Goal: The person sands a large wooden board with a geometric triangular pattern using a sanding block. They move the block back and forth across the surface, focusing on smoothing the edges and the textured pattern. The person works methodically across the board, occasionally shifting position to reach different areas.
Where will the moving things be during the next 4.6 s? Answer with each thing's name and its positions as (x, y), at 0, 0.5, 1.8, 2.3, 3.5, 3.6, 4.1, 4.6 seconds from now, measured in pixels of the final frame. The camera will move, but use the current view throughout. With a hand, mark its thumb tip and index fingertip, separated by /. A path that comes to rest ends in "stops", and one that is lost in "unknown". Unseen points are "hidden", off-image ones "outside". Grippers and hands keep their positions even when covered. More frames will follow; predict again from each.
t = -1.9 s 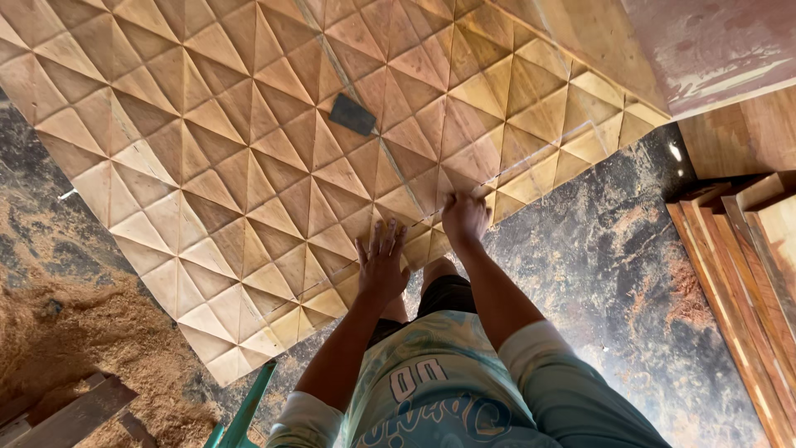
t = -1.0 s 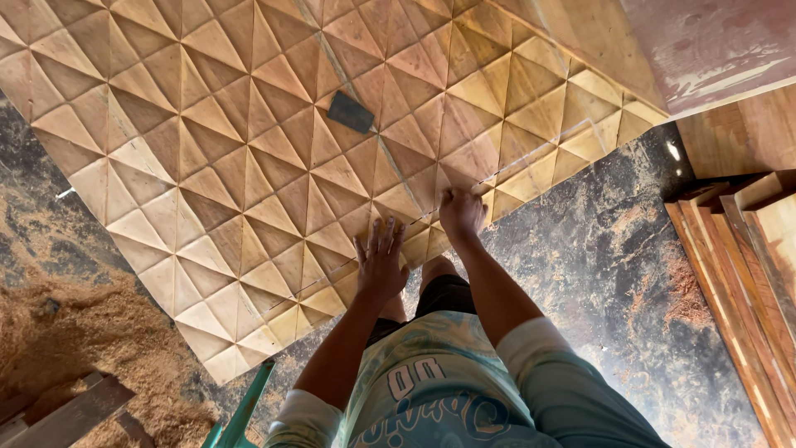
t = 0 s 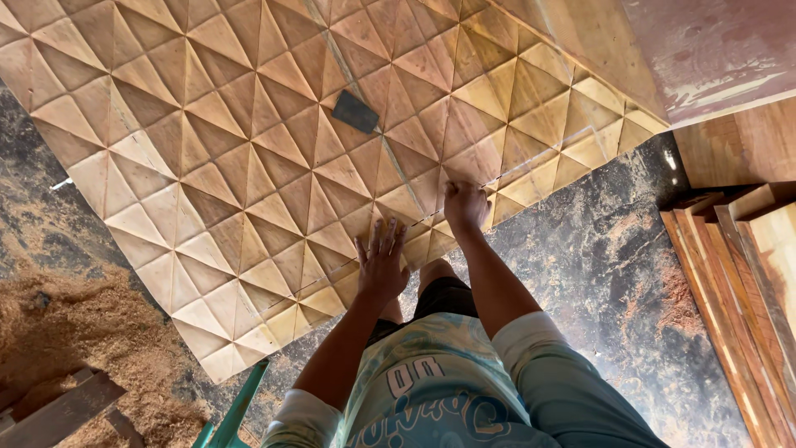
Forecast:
small brown piece of sandpaper: (451, 187) (450, 203) (422, 258) (465, 220) (454, 191) (452, 212) (443, 195) (435, 181)
left hand: (408, 270)/(403, 228) (410, 269)/(405, 226) (415, 243)/(423, 245) (393, 268)/(402, 264) (400, 259)/(388, 221) (401, 258)/(391, 221) (396, 255)/(384, 217) (391, 248)/(375, 209)
right hand: (447, 192)/(451, 195) (446, 192)/(450, 194) (439, 265)/(430, 255) (456, 245)/(456, 223) (422, 237)/(444, 201) (420, 240)/(442, 201) (418, 232)/(430, 193) (427, 217)/(425, 190)

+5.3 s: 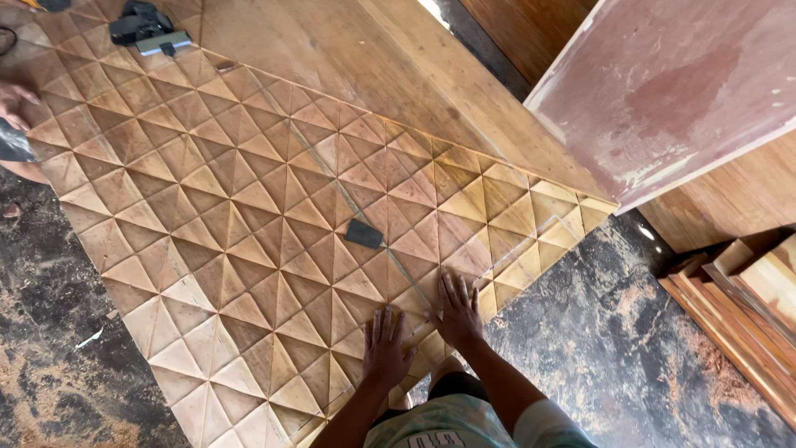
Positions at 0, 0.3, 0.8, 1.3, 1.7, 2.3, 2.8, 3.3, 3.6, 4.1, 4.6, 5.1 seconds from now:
small brown piece of sandpaper: (451, 279) (456, 297) (471, 306) (465, 326) (466, 334) (464, 303) (468, 315) (485, 326) (515, 322) (500, 323) (501, 323) (504, 336)
left hand: (414, 351)/(401, 313) (415, 351)/(405, 313) (427, 363)/(419, 324) (423, 370)/(416, 330) (422, 375)/(413, 335) (420, 377)/(410, 337) (426, 381)/(415, 342) (436, 379)/(424, 339) (466, 376)/(447, 341) (505, 395)/(475, 355) (511, 390)/(476, 352) (508, 379)/(470, 343)
right hand: (432, 320)/(445, 284) (427, 332)/(452, 297) (442, 341)/(466, 305) (437, 351)/(460, 316) (436, 355)/(458, 316) (440, 344)/(456, 307) (455, 343)/(459, 308) (492, 348)/(483, 332) (520, 336)/(512, 322) (493, 371)/(490, 322) (506, 380)/(499, 333) (503, 382)/(494, 336)

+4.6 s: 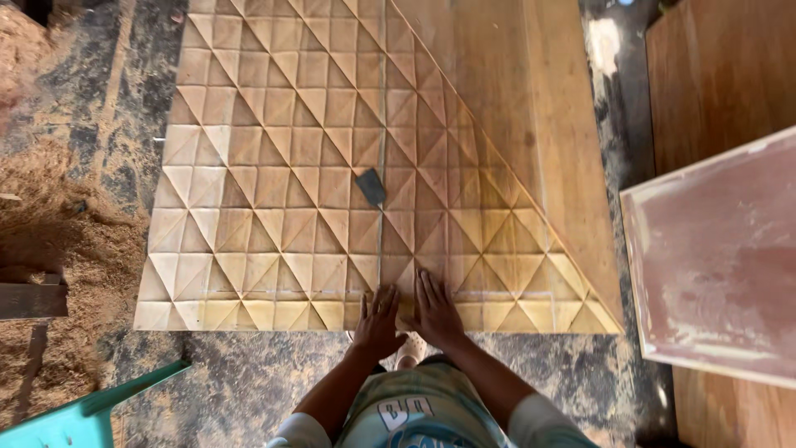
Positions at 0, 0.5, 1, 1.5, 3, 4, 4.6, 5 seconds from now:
left hand: (406, 340)/(396, 292) (408, 328)/(395, 282) (406, 334)/(396, 287) (414, 332)/(403, 288) (412, 322)/(400, 278) stops

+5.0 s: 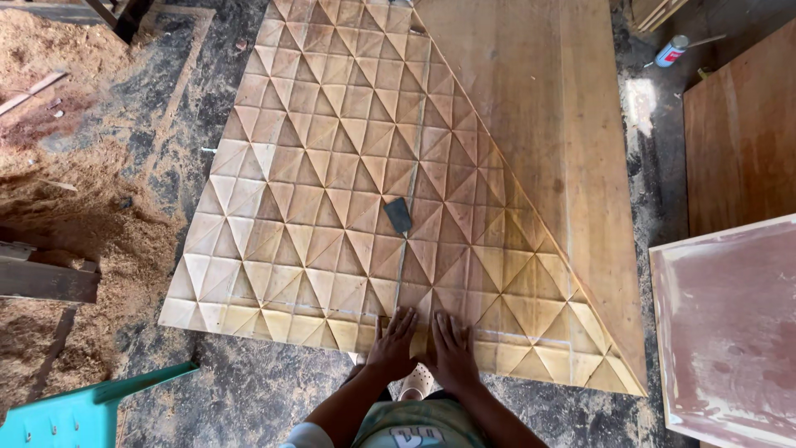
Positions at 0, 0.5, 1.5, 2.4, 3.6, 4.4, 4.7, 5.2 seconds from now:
left hand: (423, 360)/(414, 314) (414, 362)/(412, 321) (412, 362)/(407, 318) (429, 376)/(412, 326) (432, 374)/(417, 327) (426, 378)/(411, 329) (427, 378)/(412, 330) (430, 391)/(416, 341)
right hand: (417, 356)/(435, 317) (410, 353)/(432, 317) (409, 364)/(428, 326) (430, 367)/(434, 322) (426, 340)/(435, 305) (431, 324)/(426, 303) (427, 319)/(426, 300) (433, 345)/(438, 320)

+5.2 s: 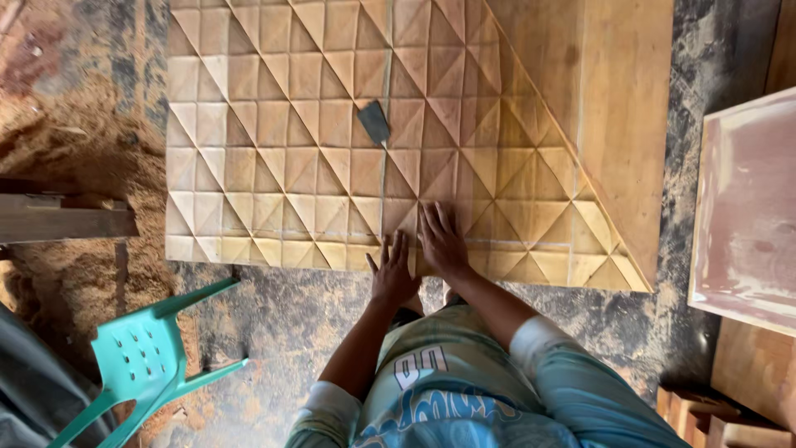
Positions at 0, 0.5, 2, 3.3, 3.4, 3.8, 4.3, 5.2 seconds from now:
small brown piece of sandpaper: (435, 212) (435, 208) (442, 221) (438, 215) (448, 233) (448, 235) (448, 225) (440, 208)
right hand: (420, 239)/(424, 214) (425, 233)/(423, 211) (429, 232)/(423, 208) (439, 246)/(429, 222) (440, 252)/(429, 226) (437, 245)/(429, 222) stops

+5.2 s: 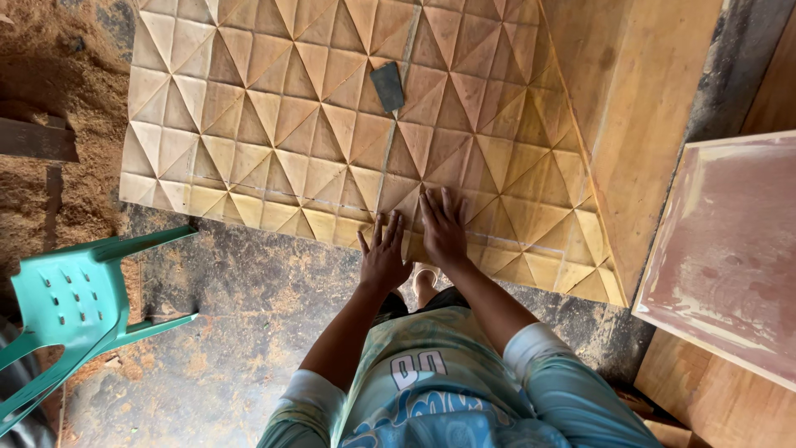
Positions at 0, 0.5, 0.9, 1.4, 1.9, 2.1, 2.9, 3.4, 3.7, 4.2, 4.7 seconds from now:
small brown piece of sandpaper: (437, 199) (442, 215) (438, 213) (445, 223) (444, 221) (441, 213) (445, 228) (444, 222) (445, 223) (439, 211) (447, 233)
right hand: (432, 231)/(428, 208) (428, 227)/(425, 203) (424, 223)/(421, 198) (440, 249)/(430, 223) (435, 245)/(428, 220) stops

